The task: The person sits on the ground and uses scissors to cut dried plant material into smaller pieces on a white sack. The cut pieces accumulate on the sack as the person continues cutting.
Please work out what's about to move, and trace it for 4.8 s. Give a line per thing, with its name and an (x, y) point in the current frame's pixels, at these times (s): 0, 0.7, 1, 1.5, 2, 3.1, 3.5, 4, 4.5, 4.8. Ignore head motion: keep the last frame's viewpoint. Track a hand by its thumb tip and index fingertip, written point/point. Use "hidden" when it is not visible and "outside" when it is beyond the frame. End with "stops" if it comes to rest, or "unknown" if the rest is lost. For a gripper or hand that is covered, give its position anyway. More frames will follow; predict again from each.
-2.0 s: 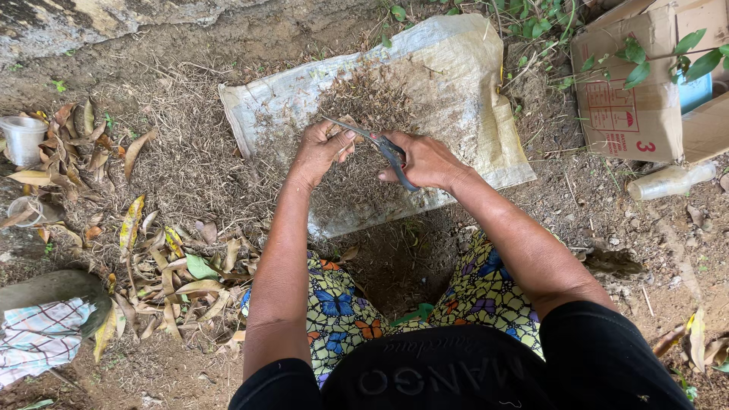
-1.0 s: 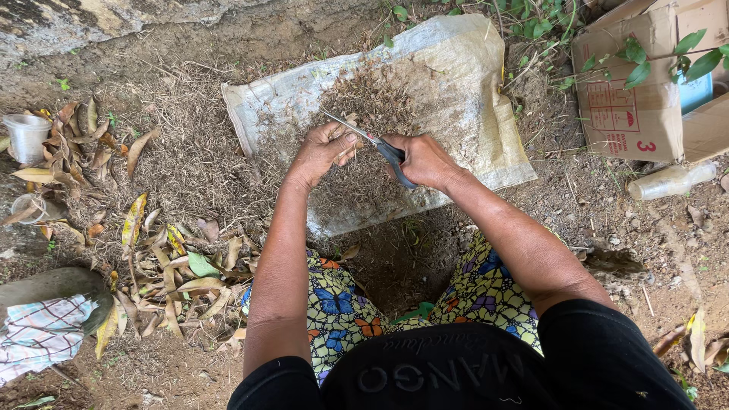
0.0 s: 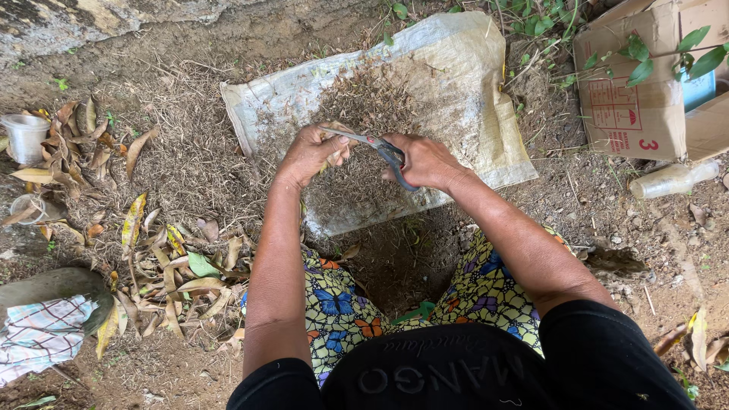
left hand: (349, 138)/(354, 138) (358, 145)/(362, 145) (355, 140)/(354, 141) (354, 137)/(355, 139) (343, 133)/(343, 128) (345, 122)/(346, 117) (351, 127)/(356, 123) (352, 125)/(355, 124) (347, 126)/(348, 121) (355, 133)/(355, 128)
right hand: (385, 180)/(388, 139) (374, 184)/(382, 139) (383, 176)/(384, 146) (375, 182)/(379, 142) (375, 189)/(373, 138) (377, 177)/(379, 137) (370, 178)/(377, 138) (373, 184)/(380, 135) (380, 172)/(380, 133) (380, 182)/(386, 138)

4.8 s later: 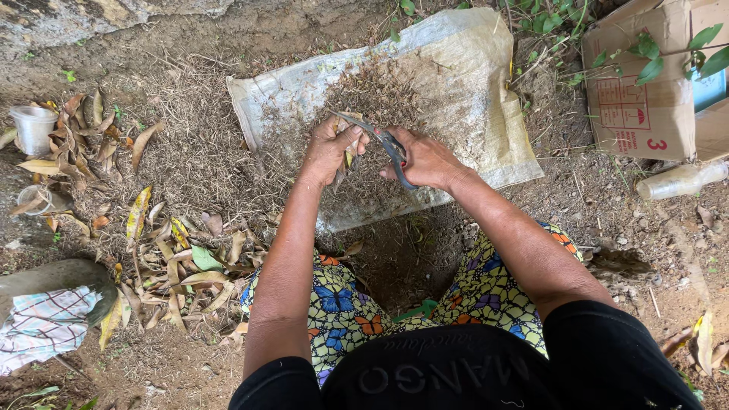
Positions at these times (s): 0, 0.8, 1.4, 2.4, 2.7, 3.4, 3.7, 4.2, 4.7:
scissors with dark gray and red handles: (379, 134) (378, 135) (378, 138) (387, 102) (388, 102) (385, 106) (387, 125) (382, 126) (384, 132)
bunch of dried leaves: (349, 138) (346, 142) (350, 144) (362, 118) (364, 120) (343, 116) (341, 117) (345, 121) (349, 130)
left hand: (360, 128)/(361, 124) (358, 131)/(360, 128) (365, 137)/(368, 135) (365, 113)/(368, 106) (367, 123)/(370, 117) (344, 109)/(345, 103) (347, 115)/(348, 104) (354, 118)/(358, 104) (358, 126)/(360, 111)
right hand: (385, 178)/(391, 134) (401, 161)/(392, 133) (384, 171)/(386, 137) (369, 138)/(377, 110) (373, 138)/(380, 108) (379, 151)/(391, 112) (387, 170)/(393, 119) (380, 167)/(393, 127) (385, 166)/(389, 132)

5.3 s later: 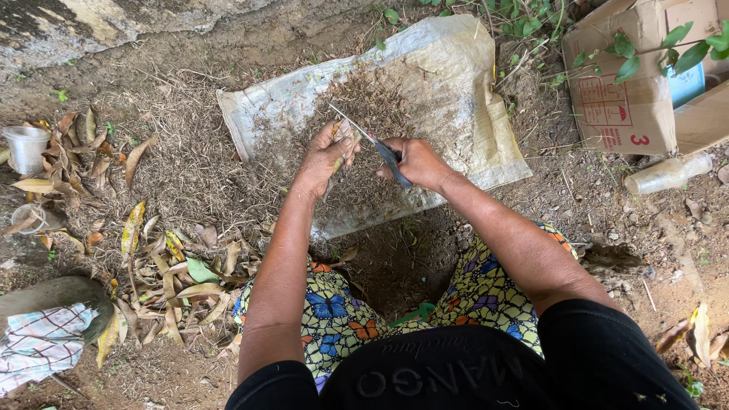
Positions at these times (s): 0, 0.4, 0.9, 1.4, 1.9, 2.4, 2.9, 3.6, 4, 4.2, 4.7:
left hand: (351, 139)/(353, 124) (353, 144)/(357, 135) (353, 148)/(360, 139) (351, 146)/(357, 140) (348, 140)/(353, 136) (350, 141)/(355, 137) (355, 142)/(358, 142) (358, 144)/(364, 142) (351, 137)/(357, 135) (351, 139)/(356, 140) (356, 142)/(361, 143)
right hand: (376, 174)/(379, 147) (381, 185)/(387, 134) (385, 184)/(390, 143) (387, 178)/(384, 148) (391, 189)/(394, 145) (382, 182)/(387, 144) (376, 180)/(381, 137) (381, 176)/(382, 145) (385, 189)/(387, 145) (383, 182)/(387, 140) (386, 179)/(388, 141)

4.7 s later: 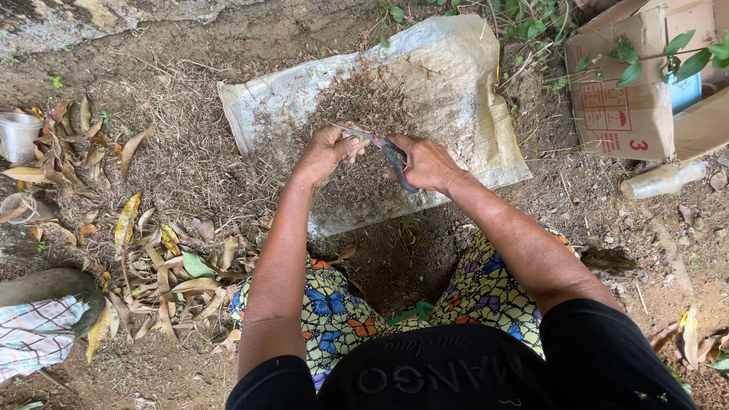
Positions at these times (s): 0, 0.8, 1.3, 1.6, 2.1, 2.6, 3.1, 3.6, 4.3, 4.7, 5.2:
left hand: (359, 139)/(364, 140) (364, 140)/(369, 141) (352, 125)/(354, 123) (353, 124)/(354, 123) (352, 120)/(352, 121) (350, 123)/(351, 120) (346, 121)/(345, 122) (357, 128)/(358, 127) (350, 128)/(335, 97) (352, 124)/(357, 126) (356, 130)/(359, 128)
right hand: (388, 177)/(391, 139) (389, 173)/(390, 142) (379, 176)/(392, 133) (377, 179)/(387, 143) (371, 178)/(379, 147) (372, 180)/(385, 152) (387, 174)/(381, 150) (378, 174)/(381, 149) (377, 179)/(381, 151) (377, 180)/(388, 145) (390, 173)/(387, 147)

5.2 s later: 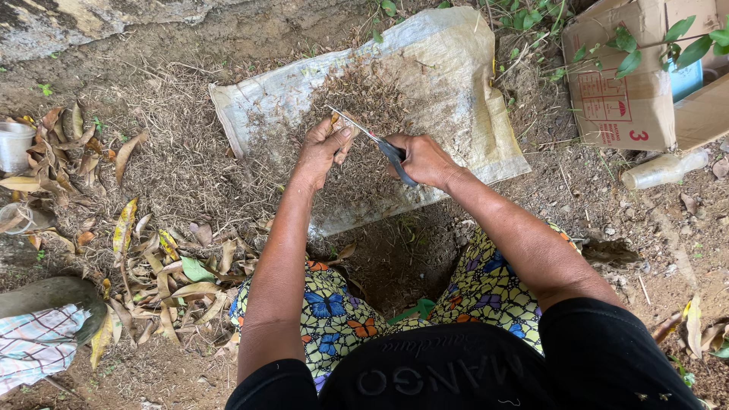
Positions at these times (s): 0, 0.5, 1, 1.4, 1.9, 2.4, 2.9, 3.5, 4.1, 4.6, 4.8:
bunch of dried leaves: (343, 133) (349, 139) (351, 147) (354, 150) (354, 150) (351, 146) (350, 148) (356, 152) (351, 135) stops
left hand: (350, 129)/(354, 127) (353, 138)/(359, 126) (358, 145)/(361, 147) (358, 147)/(363, 149) (360, 147)/(361, 150) (356, 142)/(359, 143) (358, 146)/(362, 148) (365, 150)/(369, 149) (355, 135)/(355, 141) (359, 134)/(359, 140) (357, 134)/(361, 136)
right hand: (386, 172)/(383, 145) (384, 175)/(382, 152) (388, 187)/(393, 146) (382, 186)/(389, 153) (381, 181)/(382, 155) (393, 178)/(389, 155) (391, 181)/(391, 151) (385, 182)/(389, 154) (386, 184)/(394, 156) (378, 181)/(389, 152) (384, 176)/(386, 156)

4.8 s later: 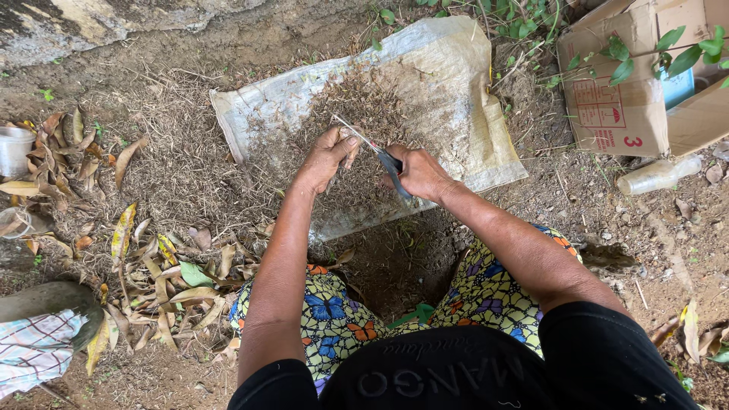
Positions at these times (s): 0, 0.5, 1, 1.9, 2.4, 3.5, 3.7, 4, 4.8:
left hand: (356, 139)/(360, 141) (357, 139)/(357, 145) (353, 135)/(357, 135) (350, 133)/(355, 127) (348, 134)/(352, 135) (357, 144)/(357, 149) (352, 141)/(355, 145) (360, 143)/(360, 150) (356, 150)/(358, 154)

